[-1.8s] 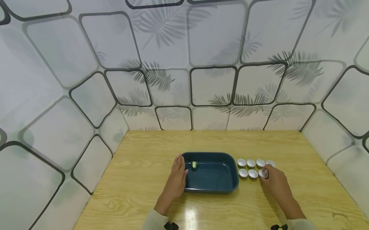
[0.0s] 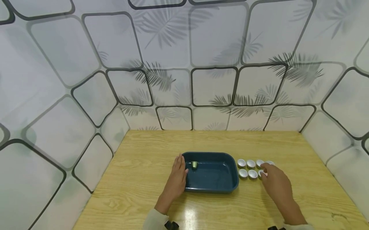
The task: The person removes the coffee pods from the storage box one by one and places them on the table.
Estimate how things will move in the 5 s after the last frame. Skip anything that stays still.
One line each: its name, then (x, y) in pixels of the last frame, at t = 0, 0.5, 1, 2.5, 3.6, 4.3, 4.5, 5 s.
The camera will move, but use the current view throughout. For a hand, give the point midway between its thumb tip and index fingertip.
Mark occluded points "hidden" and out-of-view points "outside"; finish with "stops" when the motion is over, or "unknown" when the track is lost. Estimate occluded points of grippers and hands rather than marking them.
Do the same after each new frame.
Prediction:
right hand: (260, 170) (241, 165) (229, 165) (203, 168) (196, 164) stops

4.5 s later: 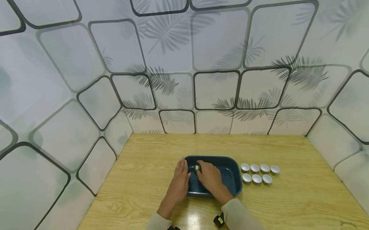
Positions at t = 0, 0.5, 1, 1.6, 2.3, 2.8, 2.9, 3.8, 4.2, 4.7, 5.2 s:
green coffee pod with silver-white lid: (197, 168) (197, 168) (196, 169) (196, 173) (196, 175) (197, 174) (197, 174) (198, 173) (201, 173) (208, 175) (215, 175)
right hand: (196, 166) (196, 168) (196, 169) (193, 174) (195, 174) (195, 174) (196, 173) (196, 172) (199, 174) (206, 176) (213, 176)

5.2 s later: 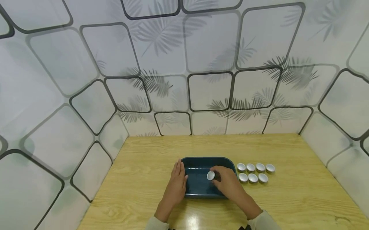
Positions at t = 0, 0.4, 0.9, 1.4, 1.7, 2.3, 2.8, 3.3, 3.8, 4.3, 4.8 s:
green coffee pod with silver-white lid: (212, 176) (217, 175) (223, 176) (228, 175) (231, 175) (244, 175) (254, 174) (259, 175) (270, 176) (276, 177) (276, 178)
right hand: (210, 177) (216, 176) (222, 176) (227, 176) (230, 176) (243, 175) (253, 175) (258, 176) (269, 177) (274, 176) (273, 178)

